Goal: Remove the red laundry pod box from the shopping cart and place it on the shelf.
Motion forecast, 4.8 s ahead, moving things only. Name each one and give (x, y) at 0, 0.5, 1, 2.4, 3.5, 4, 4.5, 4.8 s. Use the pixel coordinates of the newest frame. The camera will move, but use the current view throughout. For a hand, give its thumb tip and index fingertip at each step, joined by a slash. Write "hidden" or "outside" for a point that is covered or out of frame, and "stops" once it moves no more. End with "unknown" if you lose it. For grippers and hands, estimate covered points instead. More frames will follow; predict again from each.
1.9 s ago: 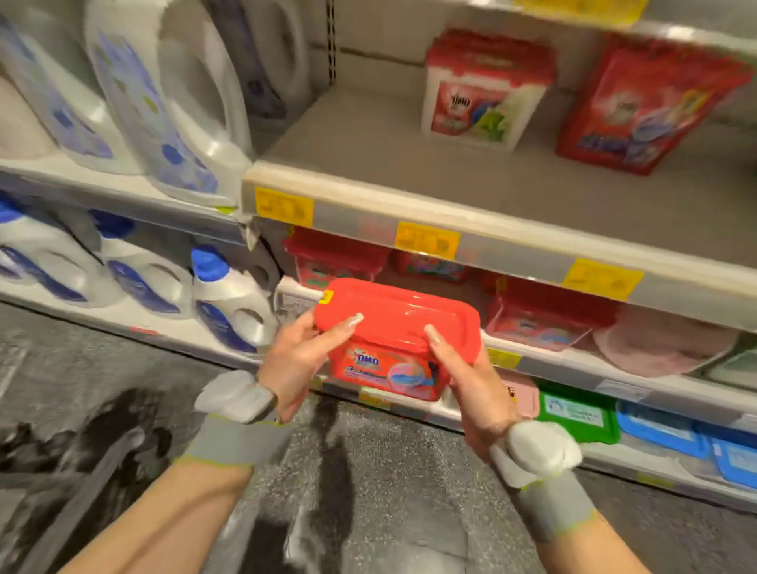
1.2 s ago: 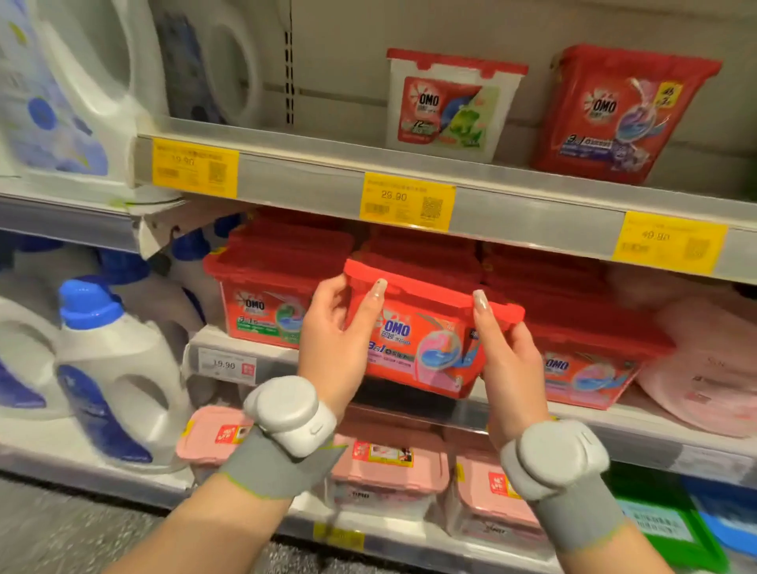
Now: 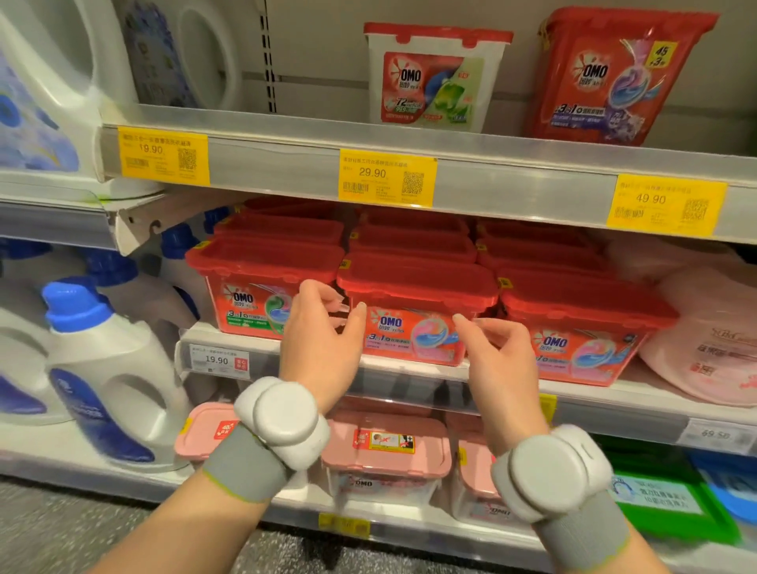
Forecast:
left hand: (361, 299)/(340, 297) (312, 15)/outside unknown
right hand: (454, 313)/(470, 317) outside unknown

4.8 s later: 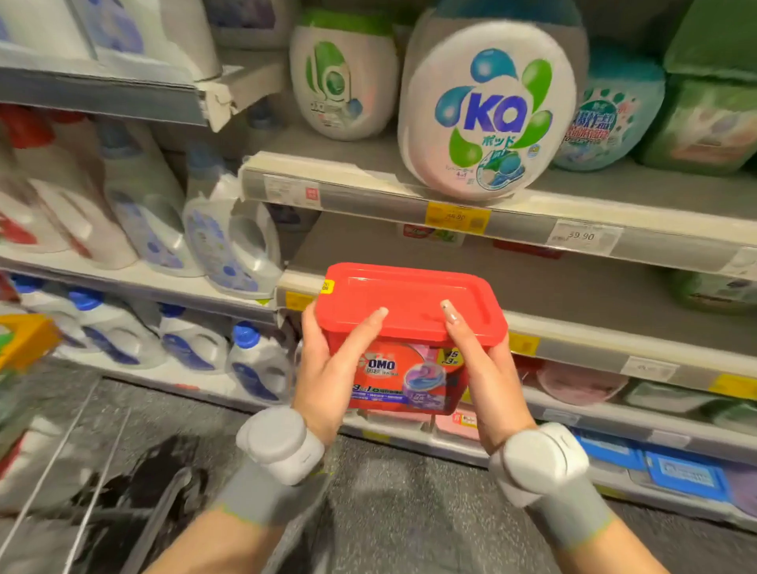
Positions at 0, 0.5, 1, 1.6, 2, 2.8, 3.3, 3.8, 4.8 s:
large red OMO pod box with yellow badge: (407, 338) (485, 311) (527, 292) (547, 283) (551, 290) stops
left hand: (390, 315)/(353, 289) (501, 288)/(459, 258) (555, 258)/(516, 249) (567, 288)/(513, 272) (565, 292)/(532, 269) (444, 291)/(428, 277) unknown
right hand: (442, 316)/(457, 286) (523, 283)/(522, 271) (587, 270)/(582, 264) (595, 261)/(588, 257) (593, 268)/(586, 281) (506, 230)/(498, 205) unknown

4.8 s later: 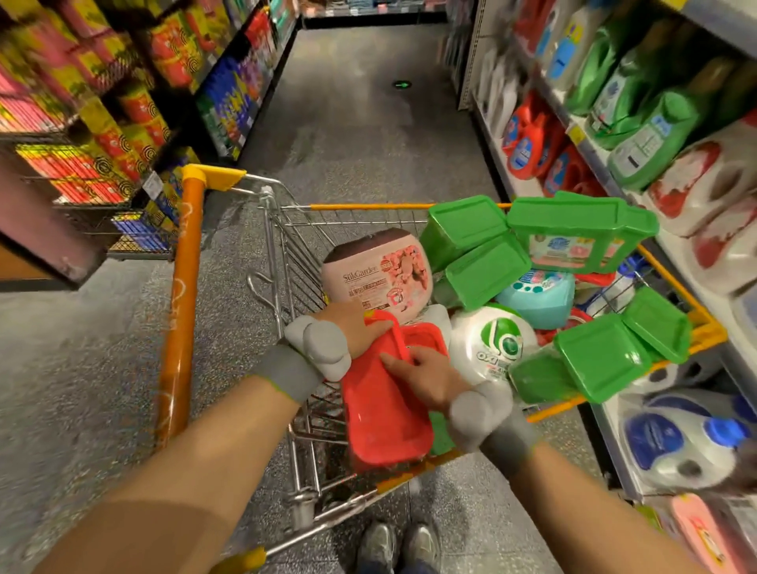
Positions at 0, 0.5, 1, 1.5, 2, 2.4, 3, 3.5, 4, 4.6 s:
red OMO pod box with purple label: (383, 396) (471, 244) (650, 233) outside hidden outside outside outside outside outside
left hand: (391, 317)/(362, 314) (467, 315)/(458, 212) (583, 249)/(607, 229) outside unknown
right hand: (376, 350)/(381, 369) (497, 236)/(472, 264) (749, 222)/(658, 223) outside unknown

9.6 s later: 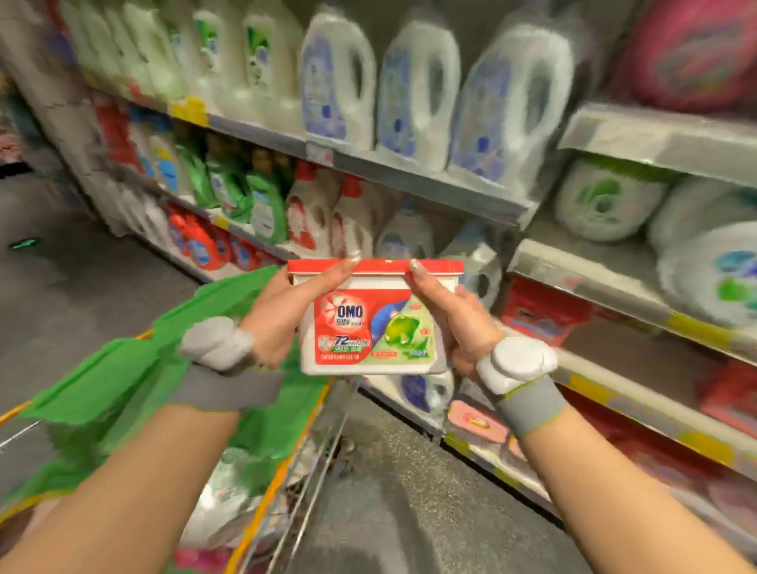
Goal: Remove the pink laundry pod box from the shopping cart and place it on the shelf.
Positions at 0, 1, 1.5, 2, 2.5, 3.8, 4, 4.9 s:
white OMO pod box with red lid: (375, 317) (617, 374) (633, 351) (628, 349) (629, 350) hidden hidden hidden
left hand: (356, 273)/(362, 275) (624, 353)/(591, 329) (640, 342)/(600, 317) (624, 335)/(587, 304) (611, 339)/(583, 330) (146, 507)/(133, 504) (33, 506)/(2, 488) outside
right hand: (410, 276)/(398, 282) (653, 368)/(650, 359) (660, 350)/(659, 353) (654, 353)/(650, 358) (658, 361)/(665, 373) (197, 488)/(197, 479) (62, 495)/(49, 494) outside/(88, 510)

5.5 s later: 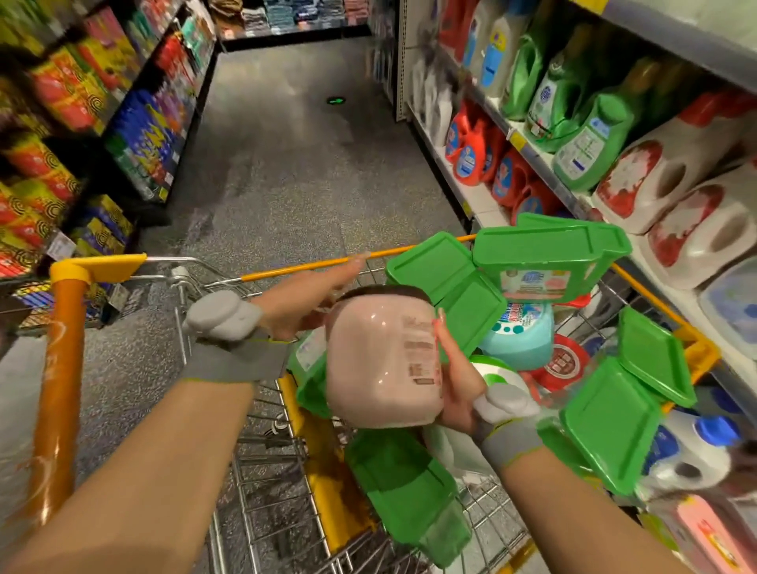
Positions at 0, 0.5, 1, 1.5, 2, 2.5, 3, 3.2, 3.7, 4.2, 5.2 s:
pink SukGarden pod box with dark lid: (384, 357) (460, 321) (473, 302) (622, 310) hidden hidden hidden hidden hidden hidden hidden
left hand: (366, 261)/(362, 286) (418, 269)/(441, 285) (435, 230)/(444, 267) (574, 225)/(591, 254) outside unknown

